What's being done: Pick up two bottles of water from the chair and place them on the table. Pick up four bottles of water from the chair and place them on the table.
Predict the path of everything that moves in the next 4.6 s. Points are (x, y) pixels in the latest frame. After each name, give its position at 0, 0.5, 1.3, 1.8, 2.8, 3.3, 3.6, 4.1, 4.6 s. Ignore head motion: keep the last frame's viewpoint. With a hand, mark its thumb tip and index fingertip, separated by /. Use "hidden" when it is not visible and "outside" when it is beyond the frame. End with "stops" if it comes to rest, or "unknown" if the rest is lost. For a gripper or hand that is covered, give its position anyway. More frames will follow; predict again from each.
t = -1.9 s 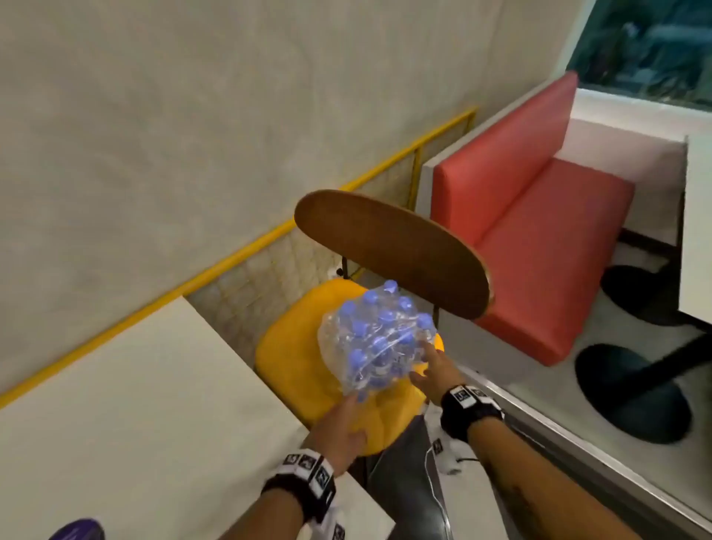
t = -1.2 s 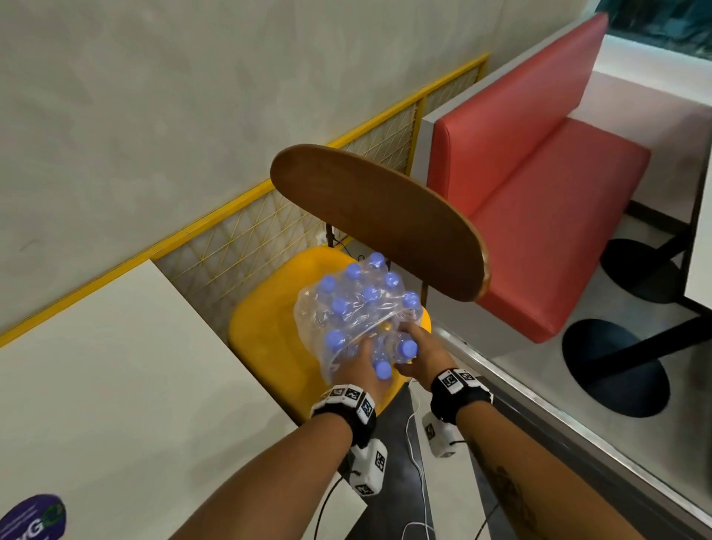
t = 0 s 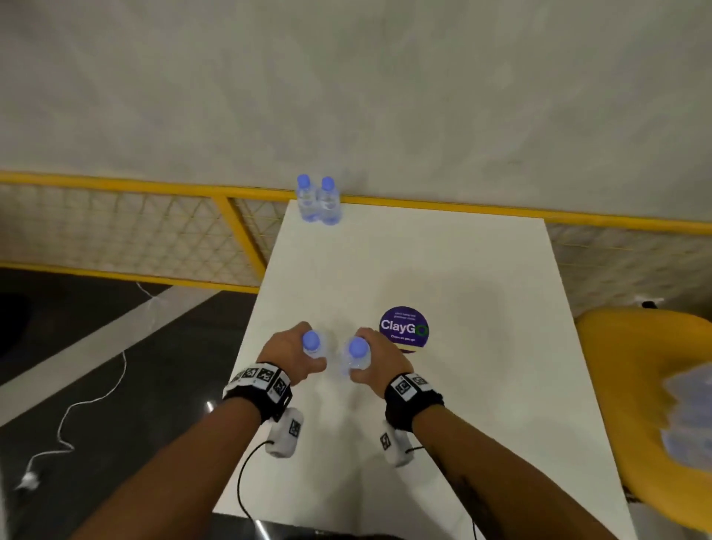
small water bottle with blue cap: (314, 346) (306, 335) (301, 331) stops
small water bottle with blue cap: (357, 354) (336, 337) (330, 336) stops
small water bottle with blue cap: hidden hidden hidden hidden outside outside (570, 427) (345, 392) (294, 372)
small water bottle with blue cap: hidden hidden hidden hidden outside outside (671, 486) (405, 401) (325, 374)
left hand: (328, 361)/(312, 347) (305, 348)/(305, 334) (396, 361)/(381, 355) outside outside/(703, 423) outside (590, 458)/(570, 428) (366, 411)/(350, 390) (310, 387)/(297, 370)
right hand: (347, 377)/(355, 349) (325, 354)/(331, 329) (469, 385)/(477, 372) outside outside outside (635, 495)/(650, 470) (395, 424)/(400, 398) (319, 395)/(329, 371)

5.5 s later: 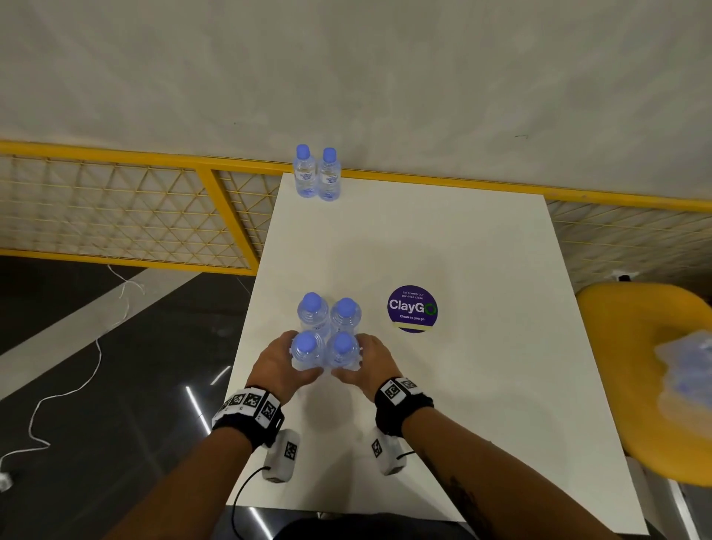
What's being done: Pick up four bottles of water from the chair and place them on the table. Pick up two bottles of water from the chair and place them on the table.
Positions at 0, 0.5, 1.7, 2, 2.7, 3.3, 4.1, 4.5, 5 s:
small water bottle with blue cap: (343, 351) (358, 351) stops
small water bottle with blue cap: hidden hidden outside outside (450, 323) (384, 320) (381, 314) (381, 312) (393, 320)
small water bottle with blue cap: hidden hidden outside outside (503, 387) (393, 355) (379, 350) (385, 354) (385, 354)
left hand: (324, 371)/(306, 346) (433, 409)/(419, 405) outside outside (456, 342)/(444, 313) (383, 332)/(383, 313) (379, 318)/(377, 307) (379, 319)/(382, 292) (594, 393)/(590, 385)
right hand: (330, 373)/(344, 349) (463, 406)/(470, 396) outside outside (487, 407)/(497, 376) (381, 375)/(394, 349) (372, 370)/(380, 333) (379, 372)/(391, 332) (616, 420)/(623, 408)

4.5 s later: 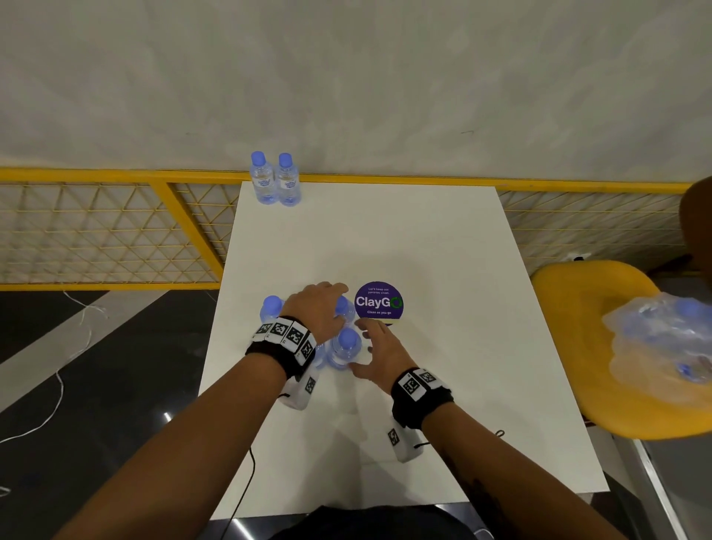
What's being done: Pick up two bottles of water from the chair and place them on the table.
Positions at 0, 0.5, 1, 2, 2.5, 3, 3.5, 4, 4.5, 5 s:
small water bottle with blue cap: hidden hidden hidden (679, 365) (686, 392) (518, 347) (380, 315) (379, 316) (378, 316) (367, 317)
small water bottle with blue cap: hidden hidden hidden outside outside (585, 403) (396, 351) (376, 349) (380, 350) hidden
left hand: (342, 315)/(345, 288) (542, 362)/(539, 356) (705, 421)/(680, 377) (699, 369)/(688, 363) (694, 386)/(697, 375) (534, 343)/(521, 330) (375, 316)/(376, 306) (378, 316)/(372, 308) (375, 320)/(376, 304) (513, 336)/(518, 332)
right hand: (346, 366)/(355, 327) (568, 387)/(573, 375) outside (698, 374)/outside (704, 430)/outside (551, 416)/(565, 392) (383, 371)/(388, 348) (366, 358)/(376, 353) (366, 372)/(382, 338) (539, 369)/(553, 362)

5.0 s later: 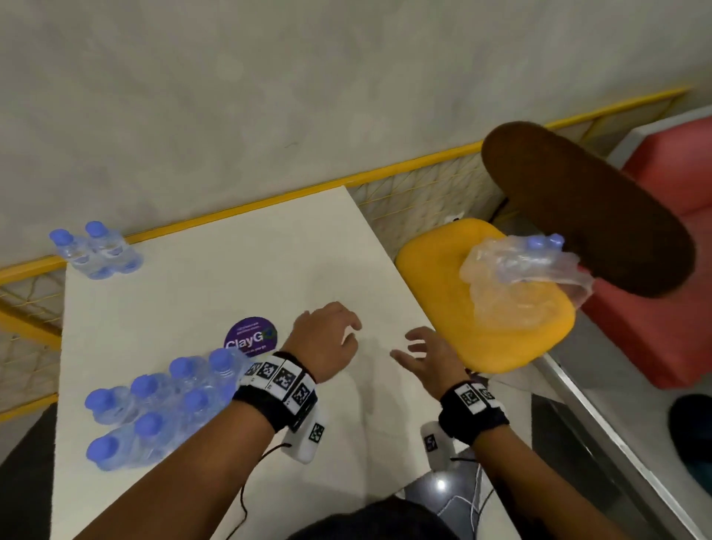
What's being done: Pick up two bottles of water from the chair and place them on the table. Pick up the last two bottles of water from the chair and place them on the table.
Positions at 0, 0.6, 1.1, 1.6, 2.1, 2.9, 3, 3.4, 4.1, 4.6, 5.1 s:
small water bottle with blue cap: (528, 252) (528, 252) (528, 252) (524, 263) (530, 287) (400, 338) (364, 335) (279, 343) (273, 352) stops
small water bottle with blue cap: (552, 247) (552, 247) (552, 247) (549, 260) (548, 285) (440, 373) (398, 376) (299, 380) (285, 384) (284, 383) (289, 382)
left hand: (352, 335)/(359, 328) (541, 327)/(532, 309) (537, 279)/(516, 277) (500, 301)/(501, 277) (544, 296)/(529, 308) (410, 360)/(402, 331) (372, 362)/(366, 332) (282, 362)/(286, 321) (269, 361)/(276, 337) (269, 361)/(272, 340) (192, 364)/(193, 343)
right hand: (392, 354)/(406, 340) (543, 297)/(555, 290) (529, 297)/(536, 290) (534, 301)/(540, 296) (535, 289)/(534, 299) (428, 391)/(437, 368) (388, 399)/(396, 370) (294, 402)/(300, 378) (277, 406)/(281, 376) (272, 411)/(276, 377) (241, 401)/(246, 348)

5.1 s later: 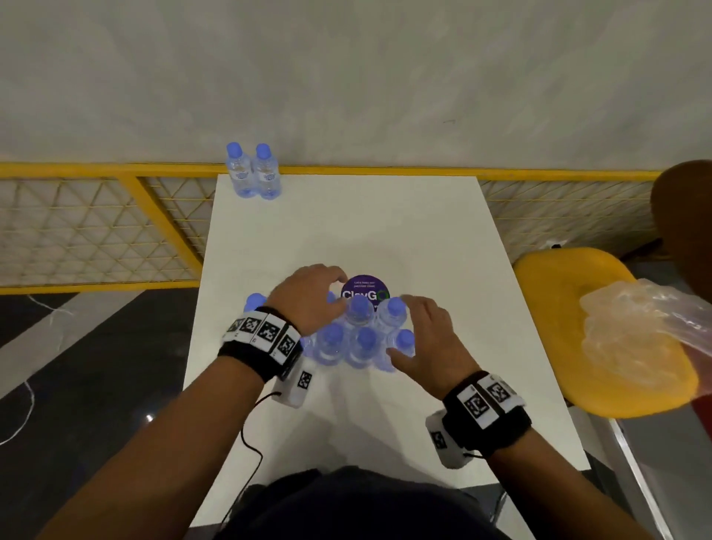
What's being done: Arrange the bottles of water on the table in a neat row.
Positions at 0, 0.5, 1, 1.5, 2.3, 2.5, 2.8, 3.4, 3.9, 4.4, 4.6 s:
small water bottle with blue cap: (256, 304) (262, 314) (241, 287) (239, 211) (244, 202) (243, 202) (243, 200) (236, 191) stops
small water bottle with blue cap: (292, 310) (292, 310) (292, 310) (292, 310) (292, 310) (292, 310) (292, 310) (292, 310) (297, 311) (297, 253) (300, 200)
small water bottle with blue cap: (253, 351) (253, 358) (254, 303) (273, 199) (261, 193) (261, 193) (260, 191) stops
small water bottle with blue cap: (292, 341) (292, 341) (292, 341) (292, 341) (292, 341) (292, 341) (292, 341) (292, 341) (288, 349) (294, 297) (295, 238)
left hand: (342, 300)/(343, 282) (249, 321)/(266, 299) (227, 281)/(231, 265) (228, 191)/(227, 183) (232, 181)/(234, 170) (229, 180)/(233, 170) (231, 180)/(232, 160) (289, 264)/(290, 248) (285, 316)/(296, 306) (292, 248)/(298, 233) (296, 192)/(299, 181)
right hand: (387, 349)/(399, 303) (260, 357)/(253, 346) (260, 290)/(256, 275) (270, 183)/(274, 178) (262, 180)/(263, 178) (262, 177)/(263, 176) (261, 182)/(261, 170) (284, 282)/(283, 270) (291, 340)/(293, 339) (297, 288)/(302, 286) (297, 228)/(298, 224)

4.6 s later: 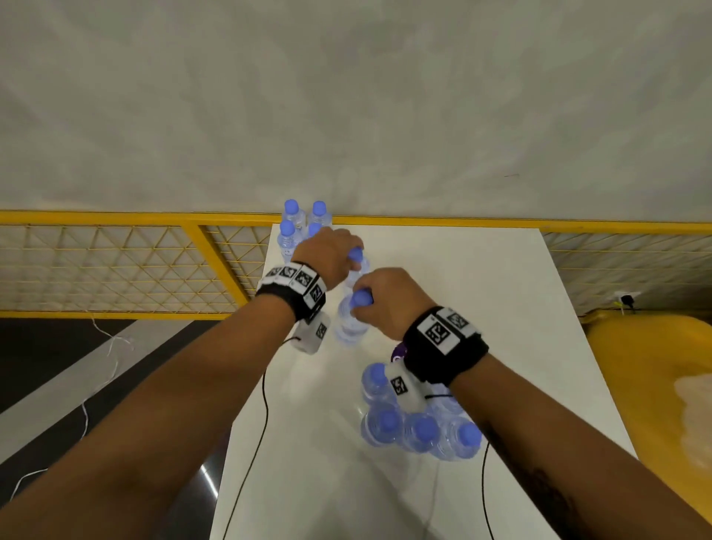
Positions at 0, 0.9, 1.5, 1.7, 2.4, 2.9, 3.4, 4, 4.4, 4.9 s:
small water bottle with blue cap: (357, 266) (345, 215) stops
small water bottle with blue cap: (354, 315) (342, 249) stops
small water bottle with blue cap: (377, 381) (377, 381) (377, 381) (377, 381) (380, 380) (383, 378) (383, 261) (374, 216) stops
small water bottle with blue cap: (383, 424) (383, 424) (383, 424) (383, 424) (378, 427) (375, 431) (381, 320) (369, 251) stops
left hand: (355, 260)/(358, 247) (341, 216)/(344, 216) (343, 213)/(347, 197) (347, 224)/(350, 223) (380, 393)/(383, 382) (376, 386)/(380, 374) (380, 250)/(381, 241) (371, 218)/(369, 214) (364, 220)/(367, 220) (361, 219)/(374, 205)
right hand: (358, 307)/(358, 301) (343, 234)/(340, 216) (341, 247)/(346, 231) (345, 262)/(349, 244) (391, 420)/(389, 417) (391, 424)/(386, 416) (385, 308)/(391, 306) (371, 241)/(372, 236) (369, 236)/(369, 223) (371, 235)/(370, 224)

